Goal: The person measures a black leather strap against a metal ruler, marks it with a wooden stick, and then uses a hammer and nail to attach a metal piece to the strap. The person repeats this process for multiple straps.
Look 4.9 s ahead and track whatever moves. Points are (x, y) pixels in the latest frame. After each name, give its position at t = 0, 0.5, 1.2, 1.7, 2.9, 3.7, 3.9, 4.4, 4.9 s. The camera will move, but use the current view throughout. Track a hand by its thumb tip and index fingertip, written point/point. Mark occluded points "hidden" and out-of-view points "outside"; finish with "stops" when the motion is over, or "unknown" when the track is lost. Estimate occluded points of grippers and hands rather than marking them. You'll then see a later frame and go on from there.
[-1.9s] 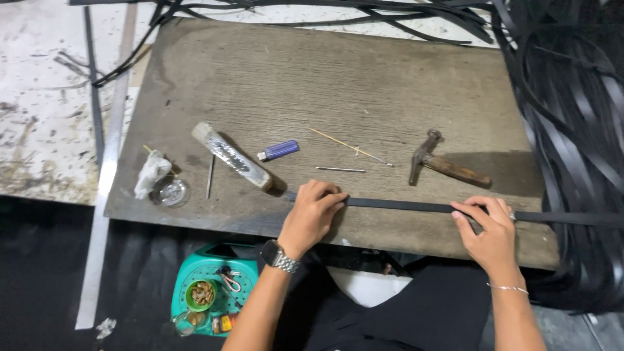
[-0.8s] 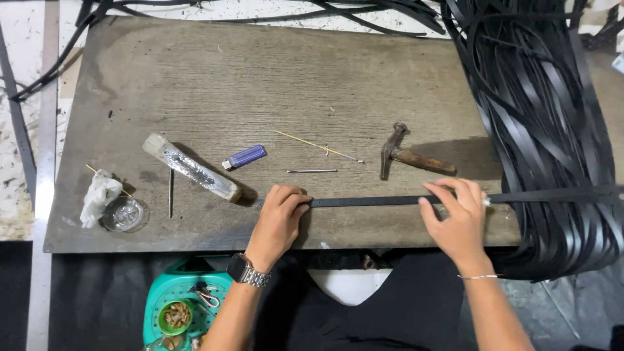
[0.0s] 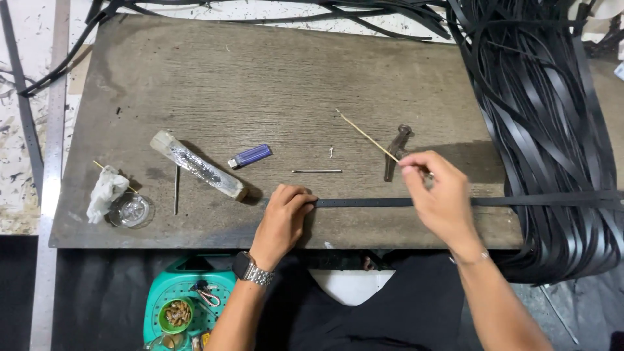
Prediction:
thin wooden stick: (378, 146) (389, 191) (361, 180) (355, 190) (372, 178) (386, 179) (384, 179) (387, 182) (402, 181)
black leather strap with holes: (402, 202) (400, 203) (412, 201) (407, 200) (417, 201) (415, 199) (417, 199) (423, 200) (425, 200)
left hand: (312, 205)/(315, 200) (313, 205)/(317, 200) (313, 205)/(315, 199) (313, 205)/(315, 199) (330, 204)/(330, 198) (330, 204)/(331, 197) (344, 204)/(342, 195) (347, 203)/(346, 198) (347, 204)/(345, 199)
right hand: (407, 168)/(399, 166) (410, 174)/(410, 182) (339, 185)/(333, 199) (331, 190)/(330, 200) (347, 185)/(343, 199) (362, 185)/(355, 198) (358, 186)/(352, 199) (359, 188)/(353, 201) (374, 185)/(366, 201)

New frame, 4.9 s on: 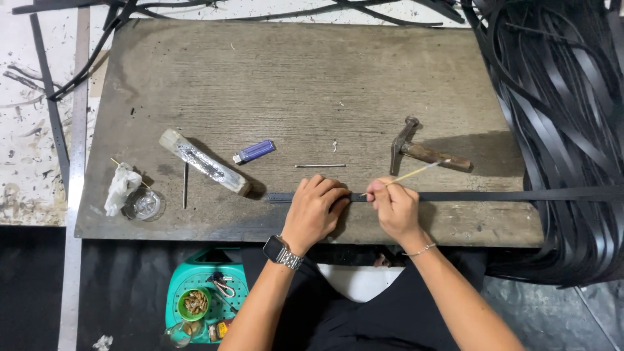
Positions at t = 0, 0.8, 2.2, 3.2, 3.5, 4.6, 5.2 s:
thin wooden stick: (404, 176) (397, 181) (420, 177) (416, 182) (403, 188) (437, 180) (427, 181)
black leather strap with holes: (429, 196) (434, 195) (448, 194) (451, 195) (450, 195) (467, 195) (465, 196)
left hand: (348, 200)/(347, 195) (351, 202)/(349, 191) (363, 200)/(362, 192) (371, 200)/(372, 194) (372, 199)/(371, 193) (384, 200)/(384, 193) (385, 199)/(385, 193)
right hand: (376, 181)/(369, 197) (369, 185)/(366, 198) (393, 181)/(384, 195) (386, 185)/(381, 199) (379, 186)/(377, 198) (406, 183)/(396, 196) (399, 185)/(394, 200)

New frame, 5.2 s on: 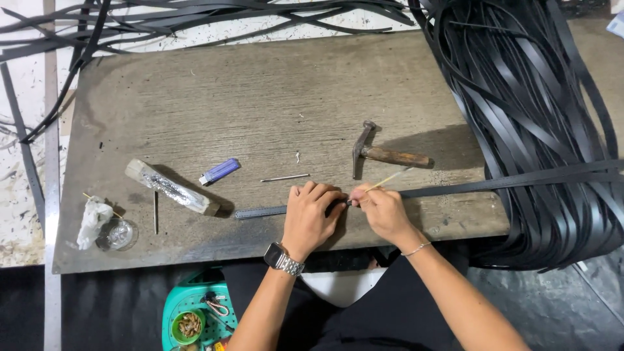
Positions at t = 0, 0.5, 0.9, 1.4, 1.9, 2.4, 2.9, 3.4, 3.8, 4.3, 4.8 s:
thin wooden stick: (381, 182) (399, 178) (402, 179) (393, 183) (415, 175) (412, 178) (410, 181) (422, 178) (418, 182) (416, 182) (439, 171)
black leather strap with holes: (417, 193) (431, 191) (433, 190) (429, 191) (443, 192) (448, 193) (445, 192) (449, 189) (454, 189) (457, 188) (470, 187)
plain black leather strap: hidden hidden hidden hidden outside outside outside (623, 177) (623, 178) outside outside
left hand: (344, 205)/(343, 199) (346, 207)/(344, 197) (355, 206)/(354, 198) (355, 205)/(354, 198) (357, 206)/(355, 199) (364, 206)/(363, 197) (365, 204)/(365, 198) (365, 203)/(364, 198) (366, 203)/(364, 195) (377, 202)/(378, 194) (379, 203)/(378, 197)
right hand: (355, 190)/(354, 204) (373, 184)/(369, 199) (374, 184)/(369, 197) (364, 188)/(362, 201) (385, 183)/(378, 195) (381, 184)/(377, 197) (381, 186)/(377, 199) (391, 184)/(383, 194) (391, 186)/(387, 198) (388, 186)/(386, 199) (409, 178)/(401, 192)

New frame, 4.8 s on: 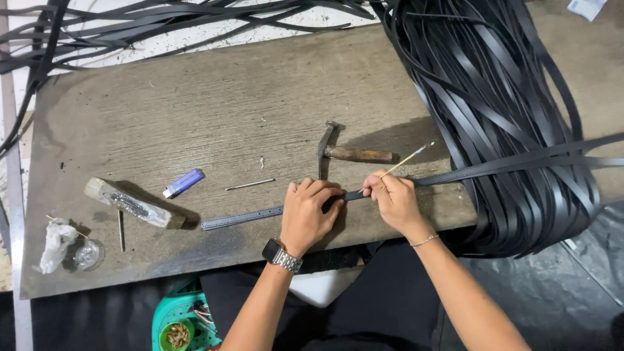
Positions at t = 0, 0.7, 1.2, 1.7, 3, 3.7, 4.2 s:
thin wooden stick: (398, 166) (391, 170) (417, 164) (427, 176) (369, 142) stops
black leather strap with holes: (423, 181) (422, 180) (436, 178) (424, 172) (365, 185) stops
plain black leather strap: (575, 161) (564, 158) (559, 159) (449, 178) (353, 204) (299, 111) (312, 110)
left hand: (342, 202)/(341, 196) (342, 201)/(342, 195) (343, 200)/(343, 195) (332, 195)/(334, 182) (257, 243)/(255, 239) (292, 235)/(290, 236) (288, 234)/(284, 220)
right hand: (370, 175)/(365, 190) (363, 178)/(362, 192) (385, 172)/(377, 185) (397, 171)/(385, 180) (360, 233)/(340, 251) (282, 155)/(280, 134) (299, 226)/(294, 214)

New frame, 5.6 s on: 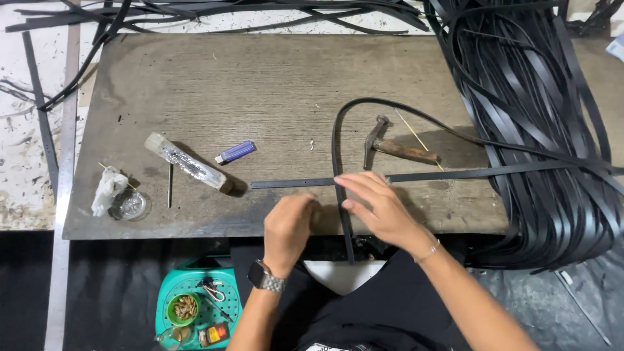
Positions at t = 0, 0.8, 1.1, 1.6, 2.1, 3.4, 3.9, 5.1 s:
wooden-handled hammer: (397, 150) (397, 150) (397, 150) (397, 150) (397, 150) (389, 181) (381, 205) (395, 154)
thin metal punch: hidden (320, 183) (323, 186) (325, 186) (325, 186) (342, 194) (341, 199) (326, 183)
left hand: (312, 201)/(317, 195) (323, 182)/(323, 169) (327, 183)/(327, 171) (329, 184)/(329, 173) (330, 185)/(330, 173) (344, 202)/(346, 197) (343, 201)/(346, 199) (335, 189)/(337, 187)
right hand: (343, 200)/(335, 183) (338, 218)/(341, 186) (338, 219)/(342, 186) (337, 218)/(342, 186) (338, 218)/(342, 187) (387, 201)/(392, 186) (380, 224)/(384, 204) (338, 222)/(345, 195)

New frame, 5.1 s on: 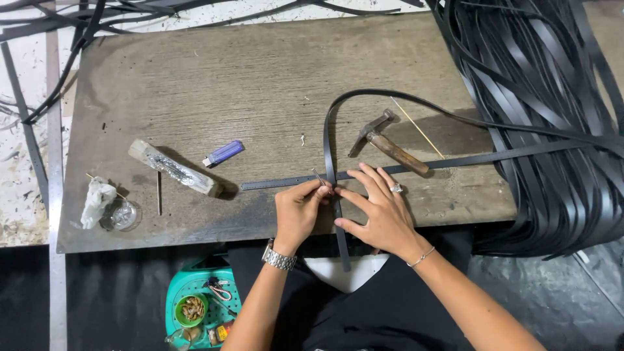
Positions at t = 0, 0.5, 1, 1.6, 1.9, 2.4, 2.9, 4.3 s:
wooden-handled hammer: (390, 148) (390, 148) (390, 148) (384, 186) (393, 194) (394, 144) (391, 150) (389, 148)
thin metal punch: (321, 179) (324, 182) (330, 189) (335, 189) (335, 190) (335, 189) (324, 182) (329, 188)
right hand: (333, 221)/(339, 192) (334, 221)/(338, 191) (373, 171)/(375, 159) (381, 202)/(387, 194) (396, 212)/(398, 203) (400, 160)/(406, 146) (332, 209)/(334, 178) (388, 162)/(411, 136)

